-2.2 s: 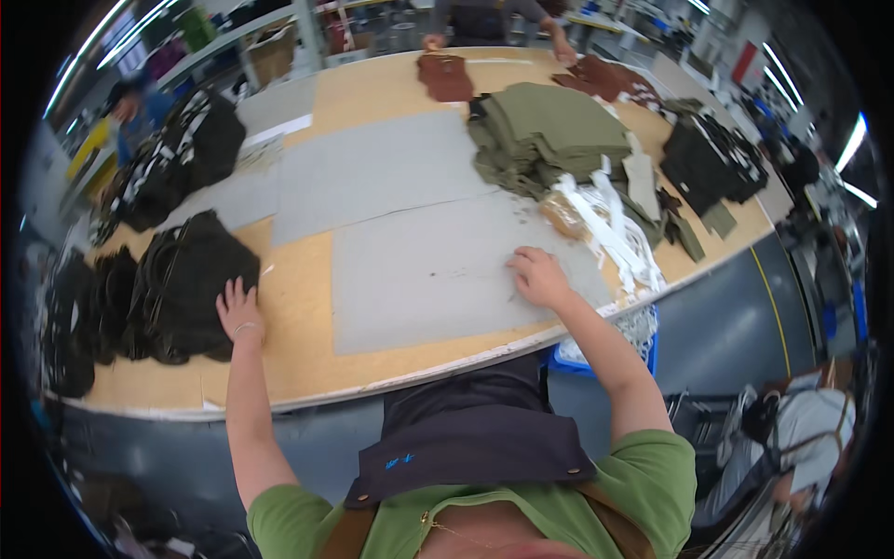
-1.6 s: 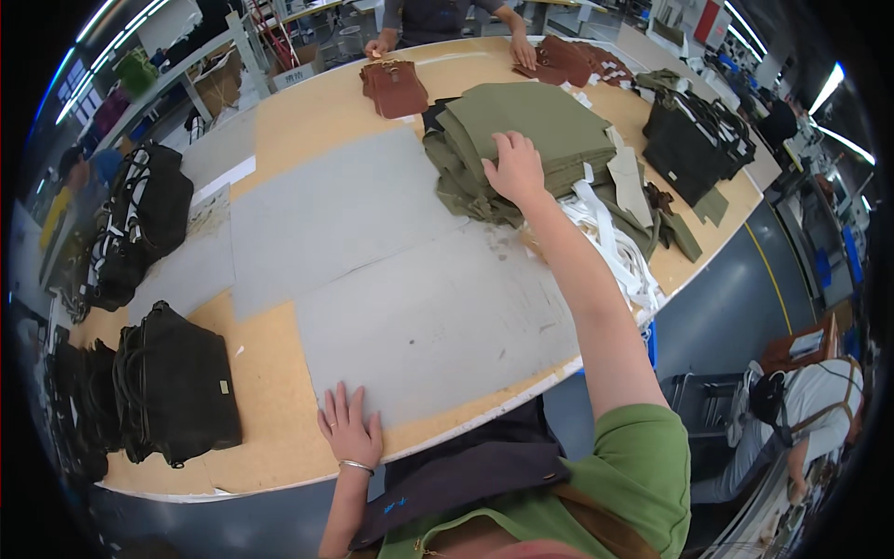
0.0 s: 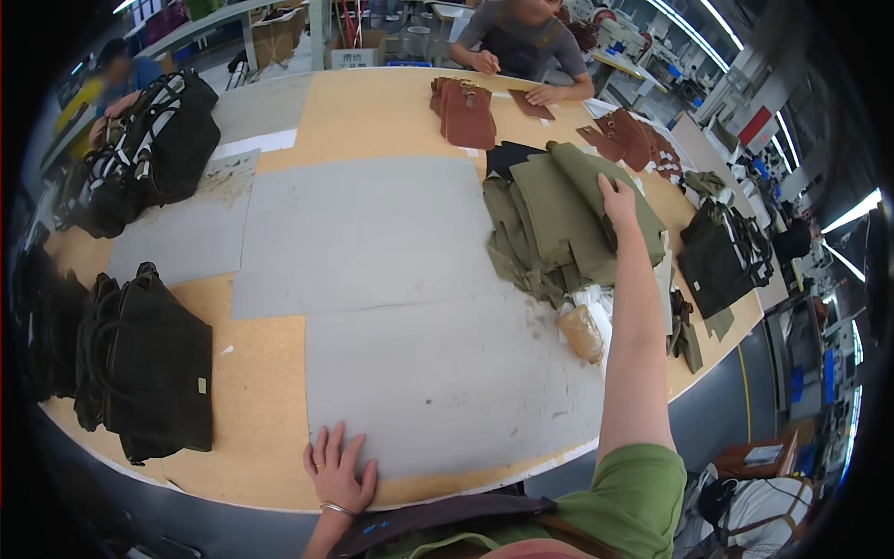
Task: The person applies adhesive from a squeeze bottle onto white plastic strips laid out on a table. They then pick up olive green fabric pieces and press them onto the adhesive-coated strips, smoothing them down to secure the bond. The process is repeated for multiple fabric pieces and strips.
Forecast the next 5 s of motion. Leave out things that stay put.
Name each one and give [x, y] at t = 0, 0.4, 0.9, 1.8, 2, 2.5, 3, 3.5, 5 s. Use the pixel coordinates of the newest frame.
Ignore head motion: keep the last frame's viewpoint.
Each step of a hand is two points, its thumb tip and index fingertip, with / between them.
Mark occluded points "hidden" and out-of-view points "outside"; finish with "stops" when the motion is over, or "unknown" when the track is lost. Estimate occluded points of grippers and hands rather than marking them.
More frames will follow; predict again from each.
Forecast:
stack of olive green fabric panels: [594, 189] [650, 180] [360, 399] [365, 374] [355, 374] [352, 369] [338, 376] [347, 375] [339, 377]
amber glue squeeze bottle: [581, 334] [581, 334] [581, 334] [581, 334] [581, 334] [581, 334] [581, 334] [586, 353] [611, 383]
left hand: [371, 465]/[359, 442] [369, 453]/[354, 425] [269, 435]/[310, 416] [286, 392]/[267, 371] [272, 385]/[252, 362] [271, 388]/[264, 366] [320, 437]/[317, 415] [366, 453]/[365, 438] [471, 387]/[481, 369]
right hand: [599, 173]/[605, 176] [692, 98]/[681, 92] [310, 457]/[308, 425] [456, 364]/[463, 340] [451, 373]/[451, 353] [449, 384]/[446, 374] [445, 402]/[444, 384] [577, 363]/[595, 335] [501, 389]/[505, 380]

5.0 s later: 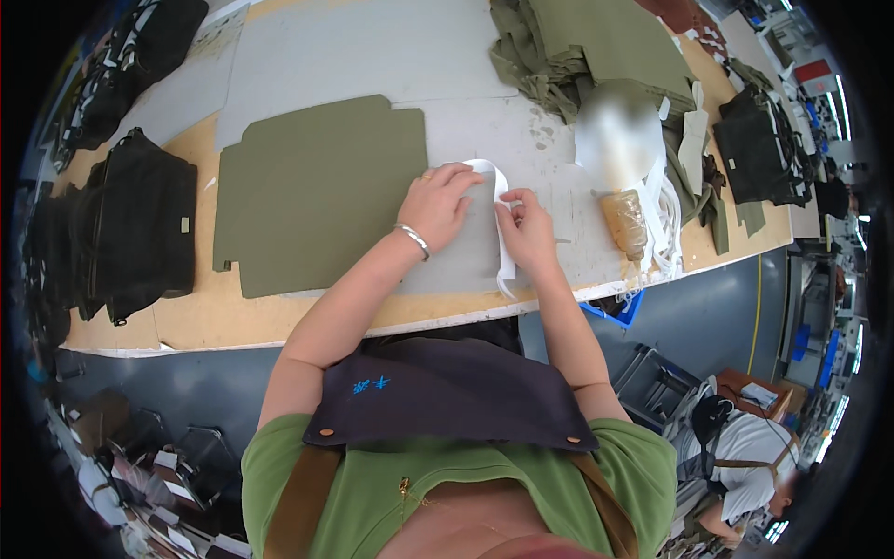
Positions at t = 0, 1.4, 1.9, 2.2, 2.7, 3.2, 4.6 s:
amber glue squeeze bottle: [624, 224] [624, 224] [624, 224] [624, 224] [624, 224] [624, 224] [571, 115]
white plastic strip: [501, 224] [488, 205] [482, 202] [480, 206] [476, 204] [478, 187] [494, 212]
white plastic strip: hidden hidden hidden [662, 167] [675, 136] [566, 207] [510, 184]
left hand: [463, 200]/[476, 180] [481, 237]/[502, 217] [501, 210]/[515, 187] [500, 213]/[512, 189] [496, 208]/[512, 183] [530, 220]/[549, 201] [459, 172]/[465, 147]
right hand: [499, 208]/[505, 199] [533, 185]/[535, 184] [564, 193]/[564, 188] [635, 195]/[638, 186] [665, 142]/[668, 139] [557, 212]/[563, 208] [589, 125]/[575, 108]

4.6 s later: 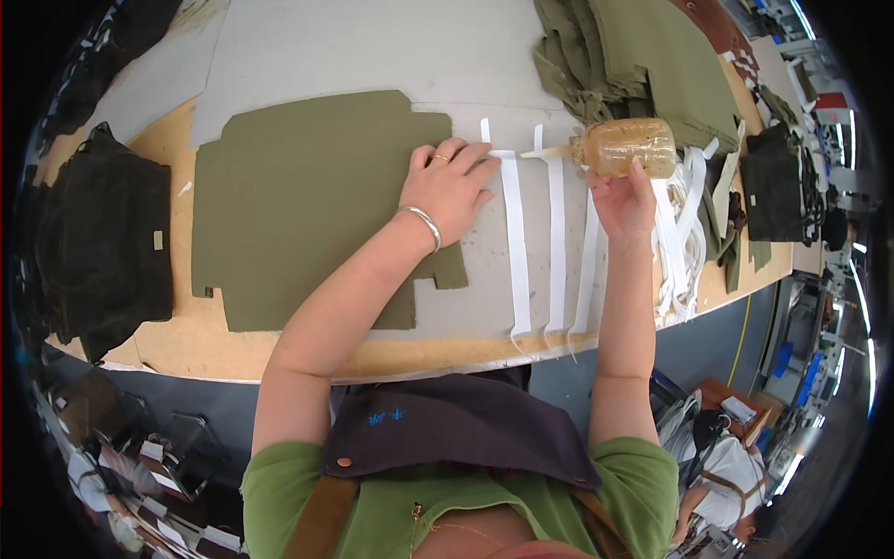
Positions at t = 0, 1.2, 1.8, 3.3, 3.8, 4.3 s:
amber glue squeeze bottle: [624, 148] [576, 96] [578, 96] [574, 106] [588, 119] [592, 128]
right hand: [639, 161]/[624, 136] [589, 87]/[569, 97] [592, 88]/[576, 92] [581, 101]/[571, 104] [592, 121]/[591, 112] [605, 116]/[588, 125]

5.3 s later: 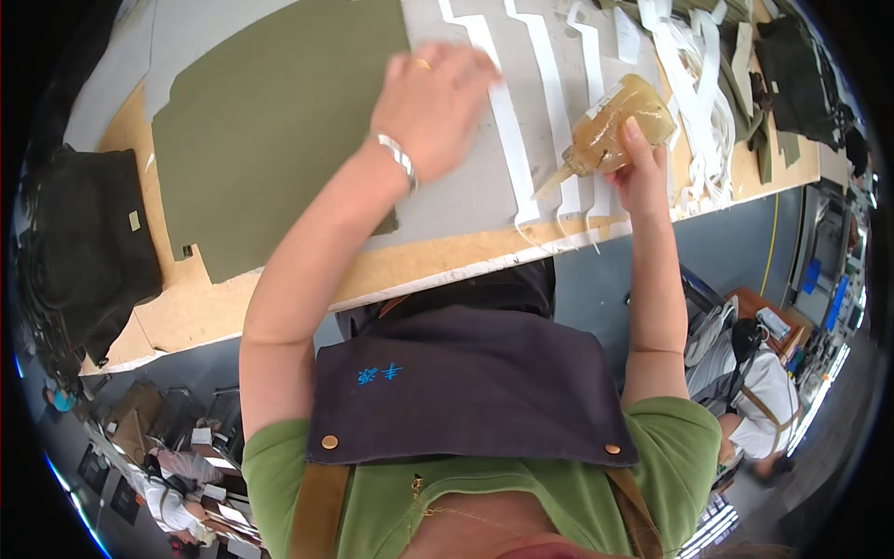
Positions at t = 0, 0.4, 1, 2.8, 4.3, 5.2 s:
amber glue squeeze bottle: [617, 127] [619, 172] [634, 212] [625, 2] [656, 177] [746, 179]
white plastic strip: [506, 119] [505, 122] [543, 107] stops
white plastic strip: [556, 112] [556, 112] [556, 112] [555, 110] [579, 115] [600, 93]
left hand: [473, 108]/[488, 82] [474, 193]/[511, 188] [470, 197]/[513, 187] [509, 69]/[524, 52] [509, 184]/[547, 182] [524, 153]/[556, 150]
right hand: [625, 118]/[608, 117] [628, 164]/[608, 163] [680, 205]/[623, 166] outside [666, 172]/[648, 166] [770, 195]/[729, 138]

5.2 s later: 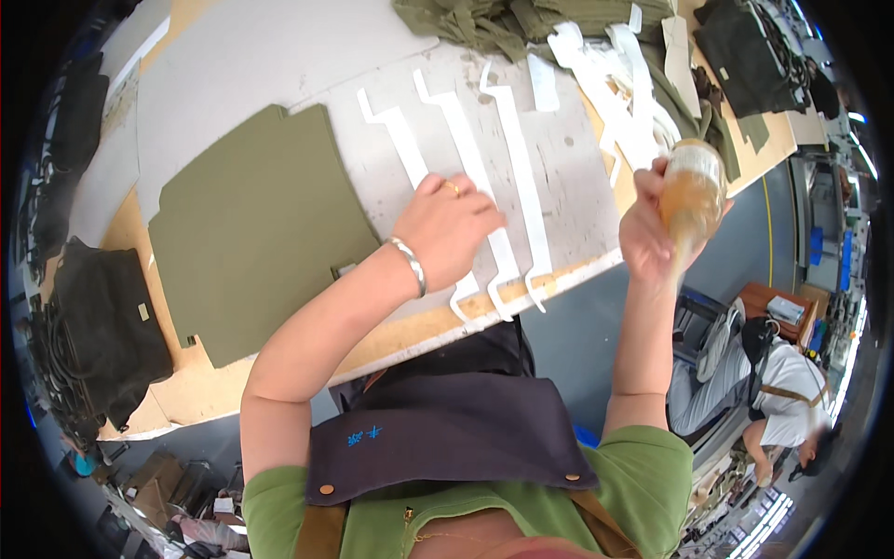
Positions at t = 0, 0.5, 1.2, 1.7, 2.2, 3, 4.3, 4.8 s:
amber glue squeeze bottle: [691, 193] [582, 54] [566, 55] [579, 60] [598, 79] [627, 209] [632, 181] [638, 170]
left hand: [463, 228]/[495, 217] [477, 135]/[487, 105] [475, 137]/[483, 108] [475, 135]/[485, 113] [471, 129]/[483, 112] [485, 203]/[511, 192] [334, 291]/[339, 245] [271, 326]/[288, 277]
right hand: [723, 199]/[662, 156] [585, 40]/[576, 50] [558, 45]/[559, 49] [565, 57]/[573, 53] [597, 65]/[590, 73] [633, 203]/[620, 202] [633, 205]/[654, 167] [633, 178]/[650, 148]

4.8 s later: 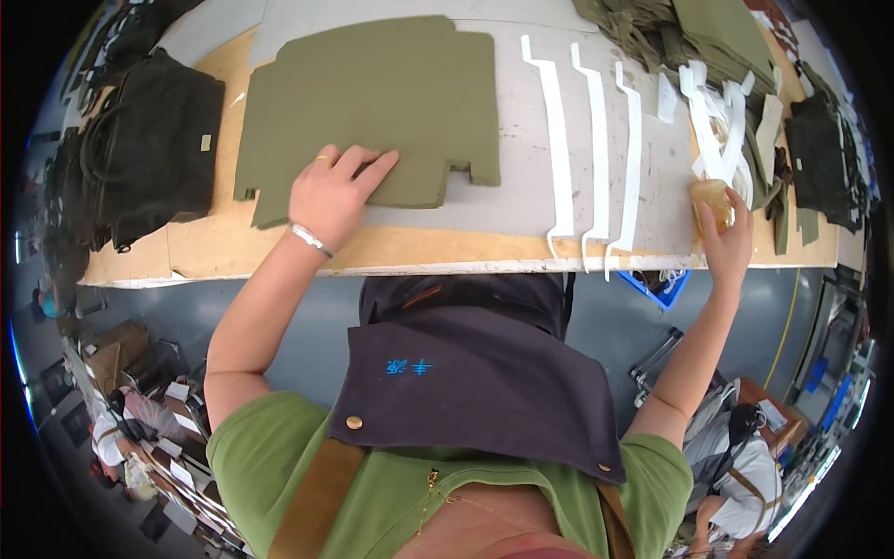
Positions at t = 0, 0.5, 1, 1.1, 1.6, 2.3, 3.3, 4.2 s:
stack of olive green fabric panels: [367, 115] [361, 145] stops
white plastic strip: [559, 147] [558, 152] [535, 217] [508, 177] [386, 127] [369, 62] [377, 60] [328, 65]
left hand: [345, 200]/[390, 158] [544, 187]/[549, 185] [487, 207]/[512, 202] [416, 188]/[433, 146] [346, 154]/[343, 136] [320, 77]/[312, 79] [319, 79]/[312, 82] [297, 75]/[281, 62]
right hand: [707, 207]/[727, 190] [702, 218]/[715, 200] [556, 158]/[544, 135] [539, 132]/[531, 116] [471, 125]/[470, 101] [445, 65]/[467, 62] [473, 53]/[482, 47] [364, 103]/[364, 57]

